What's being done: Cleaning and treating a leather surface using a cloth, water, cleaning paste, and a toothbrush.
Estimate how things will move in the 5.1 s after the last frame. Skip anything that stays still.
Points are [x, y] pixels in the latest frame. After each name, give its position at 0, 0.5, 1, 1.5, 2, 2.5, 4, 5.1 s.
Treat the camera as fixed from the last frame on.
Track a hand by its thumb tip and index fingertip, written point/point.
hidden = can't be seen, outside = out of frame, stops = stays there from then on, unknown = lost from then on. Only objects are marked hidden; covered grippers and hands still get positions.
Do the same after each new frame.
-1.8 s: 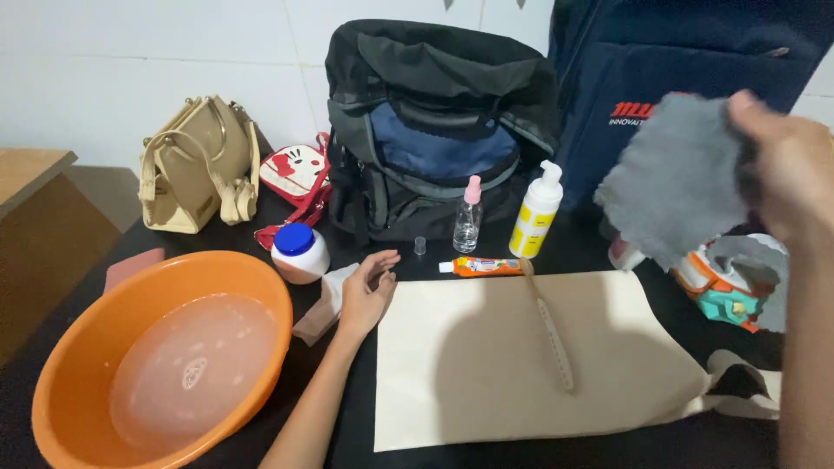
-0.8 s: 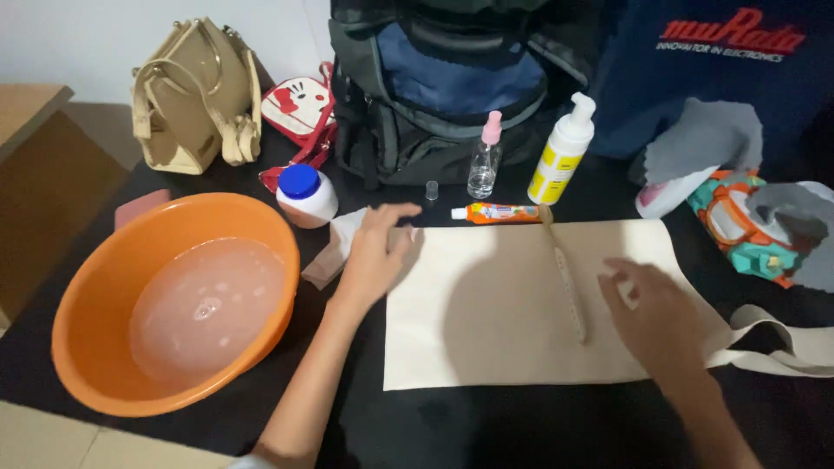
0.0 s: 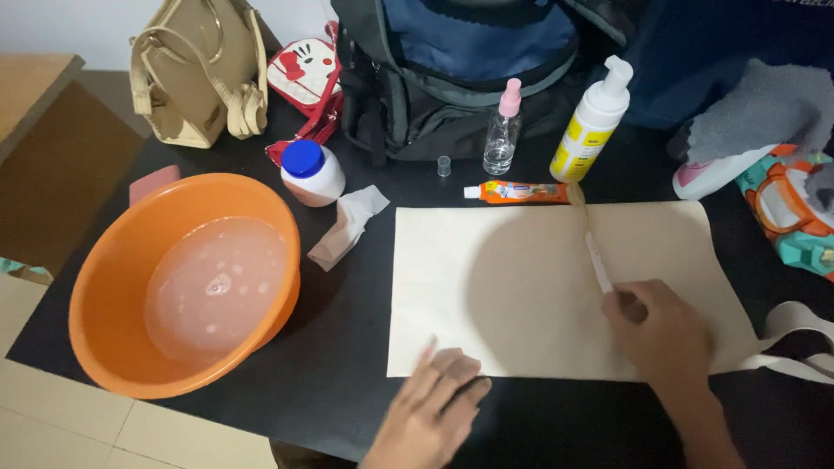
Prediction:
beige and white toothbrush: [596, 254] [744, 206] outside outside [801, 321] [743, 301] [466, 346] [466, 346]
cream tote bag: [560, 292] [560, 292] [551, 284] [553, 296] [551, 311] stops
orange toothpaste tube: [519, 193] [519, 193] [519, 193] [519, 193] [519, 193] [519, 193] [501, 187] [781, 348]
left hand: [467, 394]/[475, 370] [388, 277]/[383, 263] [406, 289]/[404, 237] [413, 342]/[406, 300] [387, 360]/[404, 334] [395, 361]/[412, 340] [444, 363]/[442, 327] [425, 377]/[433, 367]
right hand: [613, 301]/[615, 293] [734, 273]/[707, 268] [743, 286]/[733, 272] [768, 300]/[770, 284] [776, 334]/[784, 316] [721, 340]/[717, 321] [512, 195]/[517, 175] [783, 329]/[758, 330]

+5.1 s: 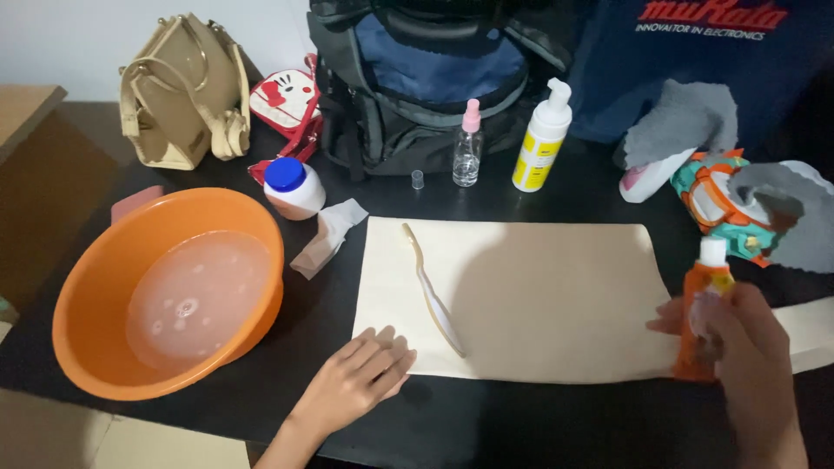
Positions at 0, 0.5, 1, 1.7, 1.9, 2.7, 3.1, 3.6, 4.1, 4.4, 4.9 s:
orange toothpaste tube: [704, 310] [524, 287] [513, 284] [524, 292] [514, 297] [496, 297] [512, 301] [536, 281] [470, 299] [465, 273] [468, 277]
left hand: [404, 369]/[411, 357] [451, 277]/[451, 253] [493, 276]/[496, 260] [495, 286]/[482, 252] [502, 302]/[499, 271] [501, 288]/[499, 272] [497, 281]/[506, 276] [444, 245]/[485, 254] [494, 275]/[504, 281] [485, 277]/[479, 288] [482, 281]/[481, 289]
right hand: [706, 295]/[687, 299] [510, 268]/[505, 286] [506, 292]/[500, 292] [539, 262]/[525, 276] [536, 272]/[523, 273] [516, 290]/[513, 282] [529, 289]/[527, 287] [526, 280]/[511, 290] [510, 280]/[513, 238] [524, 293]/[528, 251] [515, 292]/[506, 260]

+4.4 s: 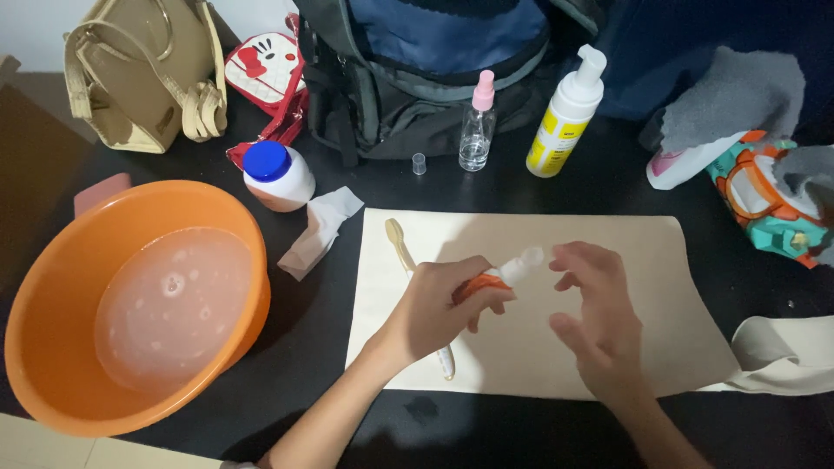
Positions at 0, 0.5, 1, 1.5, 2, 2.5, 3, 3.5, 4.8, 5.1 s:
orange toothpaste tube: [482, 285] [484, 286] [486, 282] [422, 229] [418, 221] [420, 224] [422, 224] stops
left hand: [506, 291]/[497, 302] [499, 291]/[498, 300] [496, 290]/[492, 298] [438, 236]/[428, 245] [427, 223]/[414, 240] [428, 227]/[416, 239] [429, 228]/[416, 240] [430, 230]/[403, 247] [429, 232]/[410, 242] [429, 230]/[418, 239]
right hand: [551, 310]/[554, 257] [541, 308]/[528, 267] [537, 308]/[525, 269] [556, 297]/[515, 270] [541, 304]/[494, 274] [533, 301]/[487, 289] [527, 317]/[490, 320] [556, 351]/[493, 369] [562, 263]/[492, 230] [555, 270]/[490, 267]

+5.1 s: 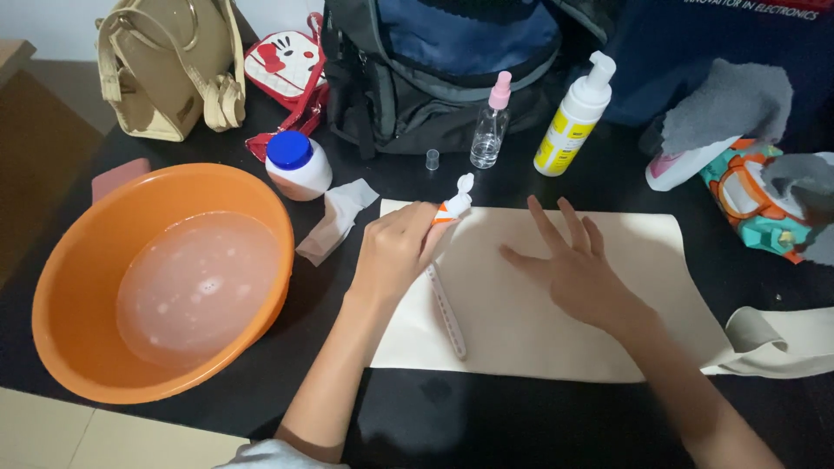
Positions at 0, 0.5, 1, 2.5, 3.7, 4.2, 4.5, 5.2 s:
orange toothpaste tube: [444, 215] [447, 216] [474, 237] [446, 217] [515, 282] [524, 291] [561, 253] [660, 195]
left hand: [447, 216]/[436, 225] [449, 218]/[438, 225] [480, 237]/[471, 245] [451, 223]/[435, 224] [516, 293]/[504, 280] [514, 295]/[509, 286] [527, 279]/[522, 245] [464, 227]/[460, 215]
right hand: [561, 261]/[498, 258] [569, 267]/[513, 268] [547, 276]/[498, 212] [573, 327]/[522, 310] [543, 286]/[549, 231] [544, 303]/[542, 252] [572, 257]/[606, 202] [666, 221]/[610, 217]

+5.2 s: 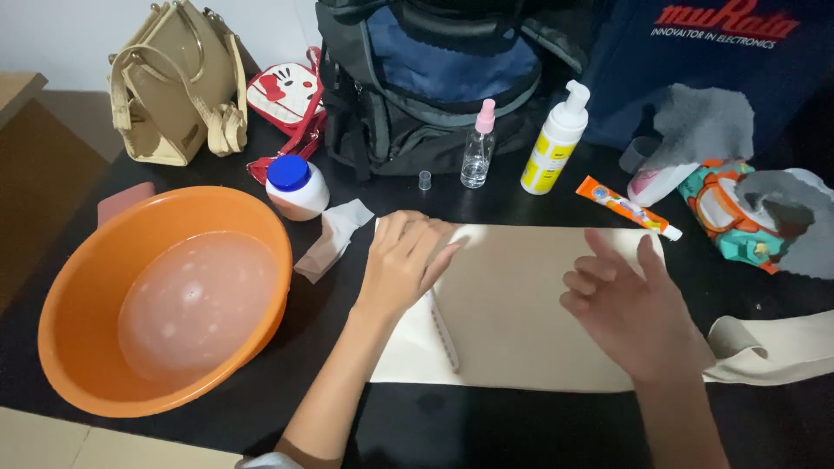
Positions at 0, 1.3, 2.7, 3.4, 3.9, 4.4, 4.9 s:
beige and white toothbrush: [437, 313] [437, 313] [437, 313] [437, 313] [437, 313] [437, 313] [414, 278]
clear spray bottle with pink top: [478, 149] [485, 142] [609, 322] [645, 396] [549, 206] [476, 160] [476, 160]
left hand: [454, 243]/[450, 232] [426, 224]/[422, 241] [426, 230]/[421, 245] [429, 233]/[426, 240] [429, 229]/[425, 243] [411, 221]/[409, 239] [370, 216]/[383, 233]
right hand: [641, 235]/[589, 232] [468, 144]/[516, 80] [595, 338]/[610, 252] [637, 399]/[633, 338] [532, 200]/[588, 122] [465, 165]/[507, 82] [433, 299]/[450, 298]

